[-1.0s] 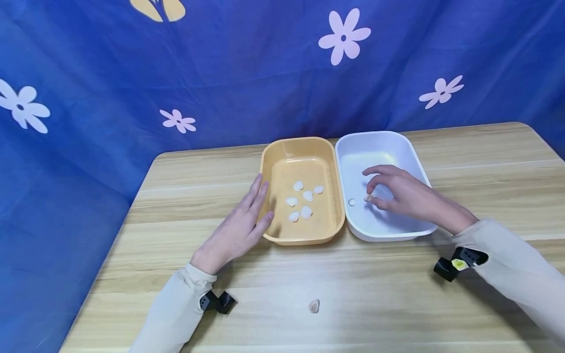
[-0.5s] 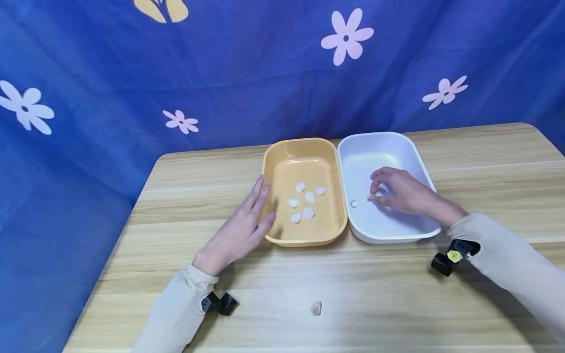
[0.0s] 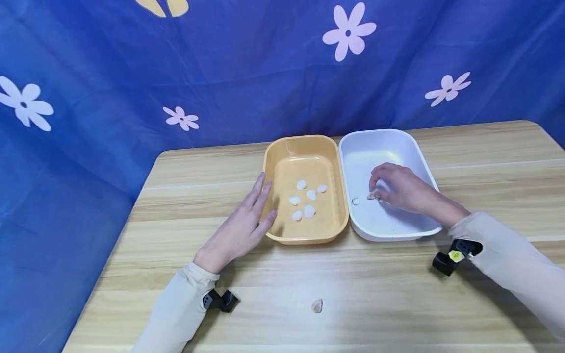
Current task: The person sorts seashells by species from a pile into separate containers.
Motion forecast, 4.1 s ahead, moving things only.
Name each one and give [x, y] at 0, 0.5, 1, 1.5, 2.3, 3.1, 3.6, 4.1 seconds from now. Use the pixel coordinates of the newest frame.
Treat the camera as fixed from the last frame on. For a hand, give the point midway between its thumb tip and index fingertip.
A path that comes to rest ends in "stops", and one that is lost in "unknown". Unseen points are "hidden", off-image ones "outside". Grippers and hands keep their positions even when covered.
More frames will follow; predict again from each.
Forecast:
pinkish-beige seashell: [317, 306] [317, 306] [317, 306] [317, 306] [317, 305] [319, 301] [326, 274] [339, 252]
right hand: [360, 193] [358, 201] [338, 237] [309, 285] [302, 310] [304, 306] [311, 278] [324, 254]

